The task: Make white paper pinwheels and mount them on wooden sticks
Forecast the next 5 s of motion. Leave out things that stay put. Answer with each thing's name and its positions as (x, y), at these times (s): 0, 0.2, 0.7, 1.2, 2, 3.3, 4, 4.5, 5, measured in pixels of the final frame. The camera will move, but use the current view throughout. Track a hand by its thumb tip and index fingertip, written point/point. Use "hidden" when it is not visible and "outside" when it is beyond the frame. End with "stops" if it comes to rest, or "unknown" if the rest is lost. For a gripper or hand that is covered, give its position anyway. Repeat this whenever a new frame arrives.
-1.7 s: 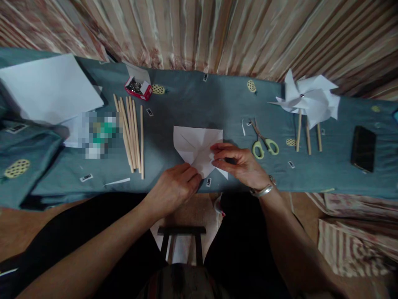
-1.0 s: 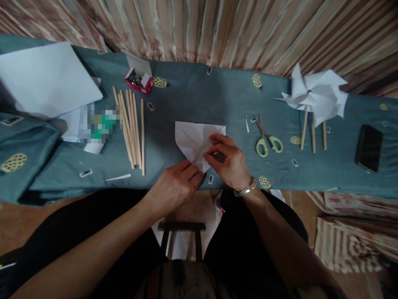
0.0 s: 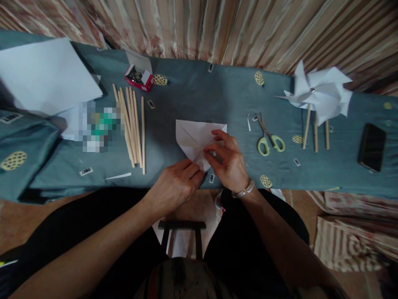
white paper pinwheel without a stick: (201, 146) (201, 146) (201, 146) (205, 147) (196, 140) (210, 147) stops
left hand: (201, 178)/(200, 177) (201, 179)/(200, 177) (203, 176)/(200, 177) (201, 175)/(207, 168) (190, 154)/(195, 151) (201, 177)/(202, 177) (204, 177)/(204, 177) (214, 177)/(213, 175) (212, 177)/(212, 176)
right hand: (210, 154)/(203, 153) (208, 154)/(200, 154) (207, 158)/(196, 157) (227, 137)/(215, 130) (231, 136)/(224, 134) (236, 166)/(225, 159) (230, 169)/(227, 168) (228, 170)/(228, 168) (225, 164)/(223, 163)

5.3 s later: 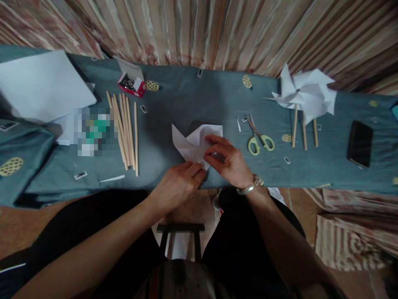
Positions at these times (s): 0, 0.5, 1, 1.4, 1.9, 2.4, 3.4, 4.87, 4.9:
left hand: (201, 177)/(201, 177) (199, 178)/(202, 176) (199, 179)/(200, 178) (199, 179)/(201, 177) (199, 179)/(201, 176) (199, 179)/(201, 177) (199, 180)/(201, 178) (191, 170)/(198, 165) (189, 167)/(195, 162)
right hand: (207, 157)/(203, 158) (204, 153)/(202, 155) (204, 152)/(202, 154) (204, 152)/(202, 154) (203, 152)/(202, 154) (202, 153)/(201, 154) (202, 161)/(193, 155) (228, 135)/(223, 129) (228, 137)/(224, 132)

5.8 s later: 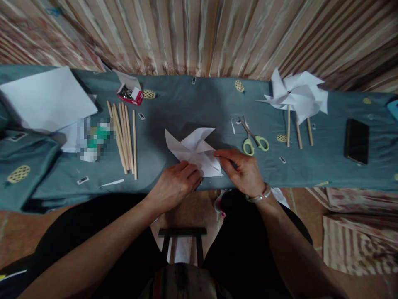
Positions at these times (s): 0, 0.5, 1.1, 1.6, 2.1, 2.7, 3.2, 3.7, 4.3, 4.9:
left hand: (199, 177)/(198, 177) (196, 176)/(195, 176) (195, 177)/(197, 172) (194, 180)/(197, 174) (194, 180)/(197, 175) (194, 180)/(197, 178) (194, 180)/(198, 177) (195, 180)/(199, 178) (195, 180)/(198, 178) (177, 171)/(181, 170)
right hand: (221, 158)/(211, 156) (209, 163)/(203, 157) (200, 156)/(198, 158) (199, 156)/(195, 159) (198, 156)/(196, 158) (199, 159)/(193, 159) (200, 159)/(198, 160) (201, 160)/(196, 158) (199, 162)/(191, 157) (200, 163)/(190, 157)

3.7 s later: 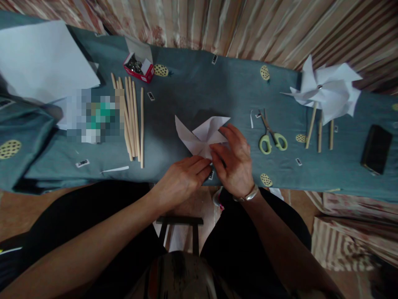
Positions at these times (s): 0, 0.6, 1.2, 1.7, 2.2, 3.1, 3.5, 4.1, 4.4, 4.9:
white paper pinwheel without a stick: (205, 144) (205, 144) (204, 143) (203, 142) (203, 142) (204, 142) (205, 137) (205, 142) (206, 142) (204, 131)
left hand: (206, 174)/(210, 172) (206, 174)/(209, 171) (190, 163)/(193, 162) (181, 162)/(176, 142) (188, 155)/(184, 136) (193, 142)/(201, 142) (202, 141)/(201, 137) (213, 149)/(205, 138) (213, 151)/(205, 140) (209, 137)/(200, 128)
right hand: (215, 153)/(209, 150) (213, 155)/(203, 149) (213, 156)/(201, 148) (213, 162)/(202, 147) (213, 162)/(202, 145) (213, 152)/(201, 146) (210, 162)/(203, 140) (209, 177)/(207, 145) (214, 173)/(205, 148) (276, 126)/(256, 112)

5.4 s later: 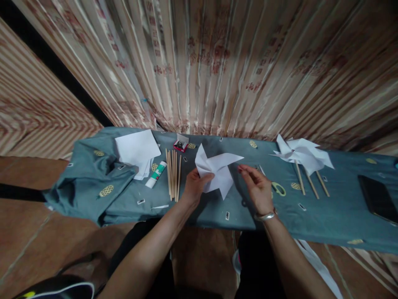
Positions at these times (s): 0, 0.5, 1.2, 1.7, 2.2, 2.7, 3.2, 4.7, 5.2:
white paper pinwheel without a stick: (215, 172) (163, 144) (124, 141) (125, 139) (128, 139) (128, 139) (129, 140) (171, 142) (203, 152)
small metal thumbtack: hidden hidden hidden hidden hidden hidden hidden (208, 163) (225, 174)
left hand: (217, 175)/(212, 171) (166, 147)/(160, 147) (127, 143)/(123, 141) (128, 142)/(124, 141) (130, 142)/(127, 141) (131, 142)/(127, 141) (132, 142)/(128, 141) (175, 145)/(171, 144) (204, 153)/(201, 149)
right hand: (241, 171)/(239, 168) (203, 172)/(204, 177) (179, 146)/(180, 145) (180, 146)/(180, 146) (180, 146)/(181, 147) (180, 145)/(182, 146) (180, 145)/(182, 145) (209, 163)/(209, 165) (226, 176)/(223, 176)

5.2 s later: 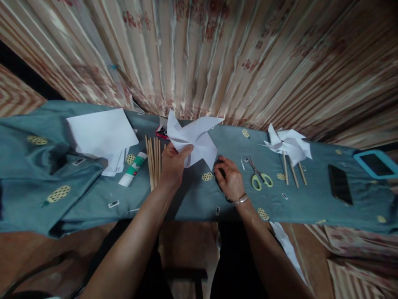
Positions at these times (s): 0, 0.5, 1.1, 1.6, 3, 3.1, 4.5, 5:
white paper pinwheel without a stick: (193, 143) (201, 145) (201, 145) (195, 141) (195, 143) (195, 143) (207, 151) (200, 148)
small metal thumbtack: (215, 167) (218, 167) (217, 168) (214, 167) (222, 167) (221, 165) (230, 168) (219, 176)
left hand: (195, 145)/(190, 139) (202, 148)/(197, 144) (203, 149)/(198, 144) (196, 146)/(192, 140) (196, 146)/(192, 141) (197, 147)/(192, 141) (208, 154)/(202, 147) (203, 152)/(196, 144)
right hand: (217, 169)/(213, 168) (216, 167)/(211, 165) (217, 167)/(212, 168) (216, 166)/(215, 166) (223, 168)/(220, 167) (222, 168)/(219, 166) (232, 168)/(230, 169) (222, 178)/(219, 175)

